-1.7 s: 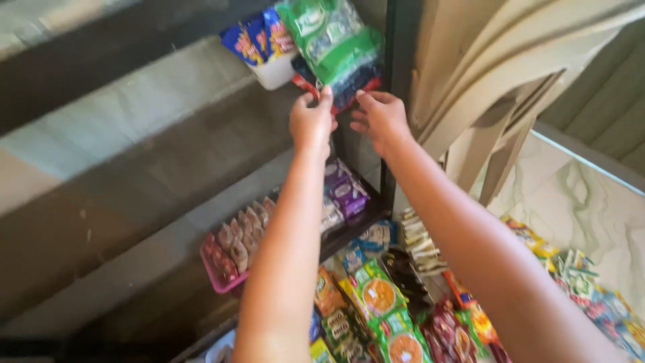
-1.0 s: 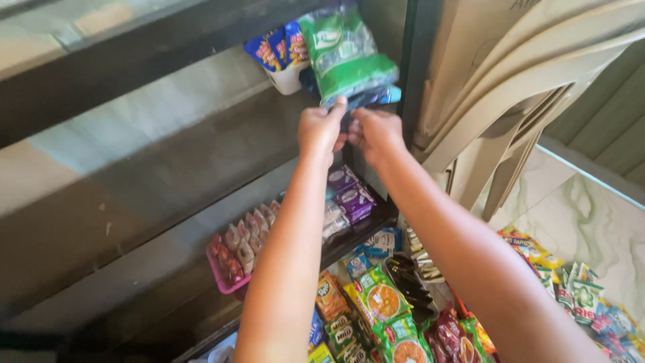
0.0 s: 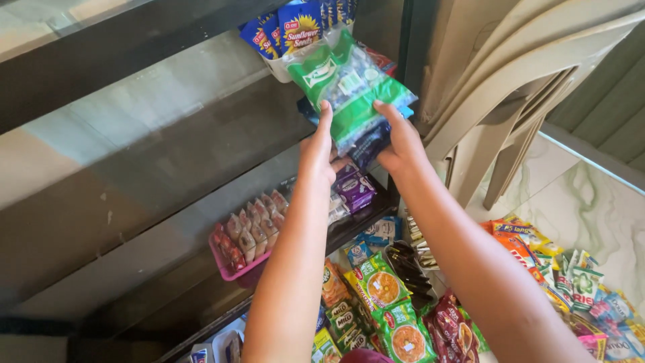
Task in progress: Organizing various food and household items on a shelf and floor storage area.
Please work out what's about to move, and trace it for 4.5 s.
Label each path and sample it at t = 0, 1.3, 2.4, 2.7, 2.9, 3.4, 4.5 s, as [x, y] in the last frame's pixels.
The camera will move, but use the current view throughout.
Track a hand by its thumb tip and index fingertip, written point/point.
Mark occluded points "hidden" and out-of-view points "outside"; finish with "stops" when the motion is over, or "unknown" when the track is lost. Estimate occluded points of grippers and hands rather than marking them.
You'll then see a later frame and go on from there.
stack of green and blue candy bags: [350, 91] outside outside stops
red Maxx candy bag: [379, 61] [379, 61] [379, 61] [379, 61] [349, 94] [328, 93] [470, 328]
left hand: [326, 104]/[339, 125] outside [463, 321]/[461, 319] [401, 186]/[394, 177] [338, 129]/[337, 128] [308, 108]/[327, 128] [471, 346]/[469, 337]
right hand: [376, 102]/[369, 99] outside [497, 321]/[483, 314] [426, 184]/[419, 170] [363, 130]/[351, 93] [348, 125]/[328, 113] [499, 333]/[497, 323]

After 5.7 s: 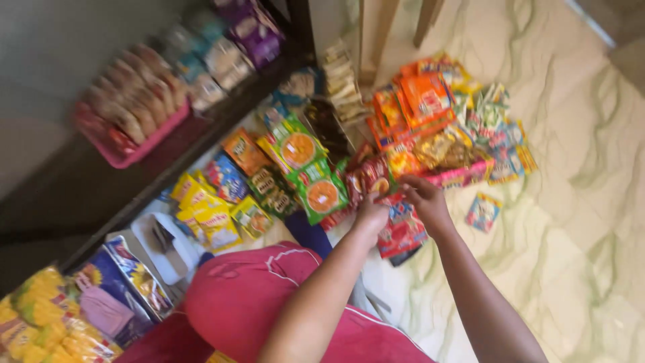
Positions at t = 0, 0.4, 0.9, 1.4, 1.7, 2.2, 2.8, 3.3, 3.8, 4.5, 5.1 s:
white tub of blue sunflower seed packets: outside outside outside outside outside outside outside [2, 282] [108, 272] [119, 272] [128, 266]
left hand: [388, 204]/[382, 190] [294, 137]/[292, 118] outside outside outside outside [41, 275]/[21, 284] [72, 331]/[54, 329] [151, 302]/[143, 300] [157, 296]/[144, 290] [178, 293]/[172, 290]
right hand: [405, 186]/[402, 178] [330, 122]/[324, 112] outside outside outside outside [77, 149]/[97, 145] [96, 227]/[106, 222] [146, 245]/[143, 231] [144, 244]/[138, 230] [134, 243]/[136, 240]

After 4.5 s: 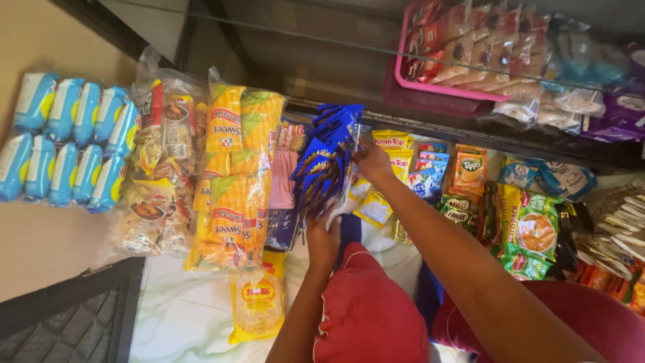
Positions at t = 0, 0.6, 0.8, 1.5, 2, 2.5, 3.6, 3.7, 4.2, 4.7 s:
white tub of blue sunflower seed packets: [328, 161] [332, 160] [333, 163] [339, 192] stops
blue Combi pack stacked on a white-red pack: hidden hidden hidden outside hidden hidden outside outside [348, 239] [364, 254]
left hand: [337, 219]/[335, 203] [337, 225]/[331, 214] [336, 226]/[329, 217] [241, 67]/[224, 53] unknown
right hand: [354, 156]/[359, 138] [358, 152]/[356, 147] [359, 158]/[355, 153] [371, 26]/[353, 25] unknown

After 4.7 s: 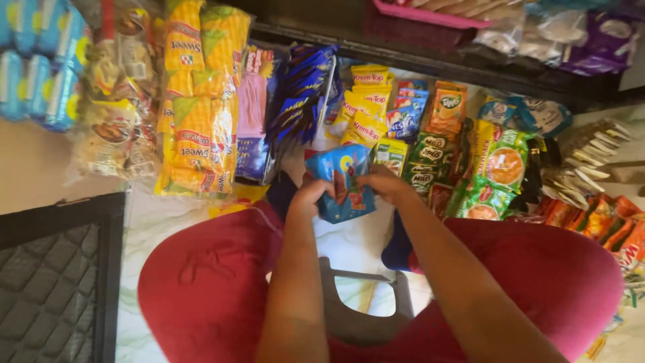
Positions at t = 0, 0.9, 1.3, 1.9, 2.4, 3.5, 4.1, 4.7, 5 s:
blue Combi pack stacked on a white-red pack: [342, 182] [326, 182] outside stops
Coffee-mate pouches: hidden hidden hidden hidden hidden hidden [333, 149] [316, 153] [319, 154]
left hand: [331, 191]/[328, 175] [314, 174]/[316, 170] [276, 127]/[279, 101] unknown
right hand: [356, 182]/[353, 178] [349, 173]/[349, 152] [349, 112]/[338, 81] unknown

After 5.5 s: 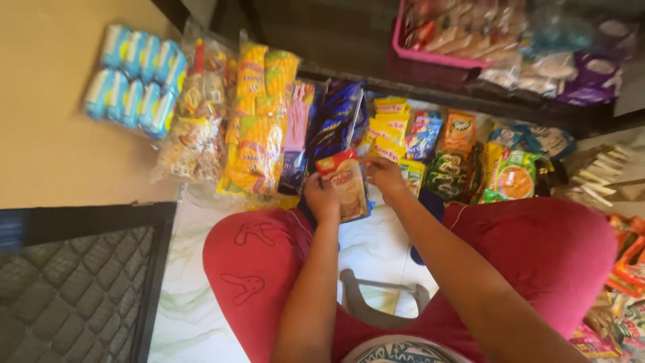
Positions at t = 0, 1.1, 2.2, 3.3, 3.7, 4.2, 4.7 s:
white Rebisco crackers pack with gold pack: hidden outside outside [294, 47] [417, 142] [406, 145] [402, 147]
left hand: [326, 176]/[320, 173] outside outside [275, 93]/[278, 56] [394, 156]/[390, 138] [392, 156]/[376, 143] [404, 156]/[368, 130]
right hand: [367, 164]/[362, 160] outside outside [460, 20]/[446, 8] [433, 139]/[427, 123] [418, 150]/[415, 148] [415, 155]/[417, 148]

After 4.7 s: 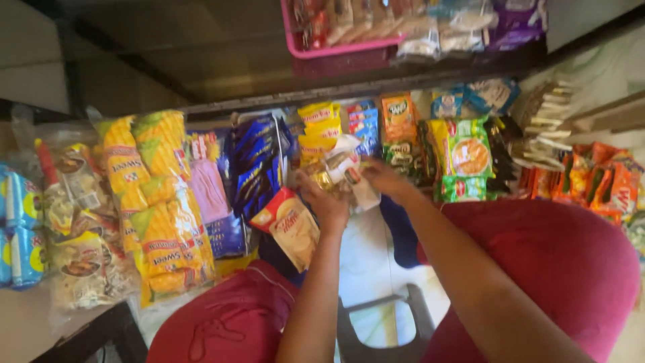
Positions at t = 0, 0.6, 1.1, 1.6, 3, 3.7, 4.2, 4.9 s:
white Rebisco crackers pack with gold pack: [341, 176] [353, 229] stops
pink tray of wrapped snacks: [348, 22] [348, 22] [373, 6] [376, 21] [425, 188] [416, 170] [411, 175] [458, 228]
left hand: [347, 186]/[296, 174] [324, 179]/[317, 174] [314, 73]/[295, 55] [320, 71]/[317, 70] [331, 203]/[327, 181] [344, 190]/[342, 168] [338, 192]/[334, 180] [359, 168]/[348, 147]
right hand: [360, 173]/[361, 160] [362, 146]/[363, 145] [366, 64]/[365, 60] [374, 68]/[373, 68] [392, 191]/[390, 192] [390, 192]/[389, 190] [389, 198]/[380, 198] [457, 140]/[454, 141]

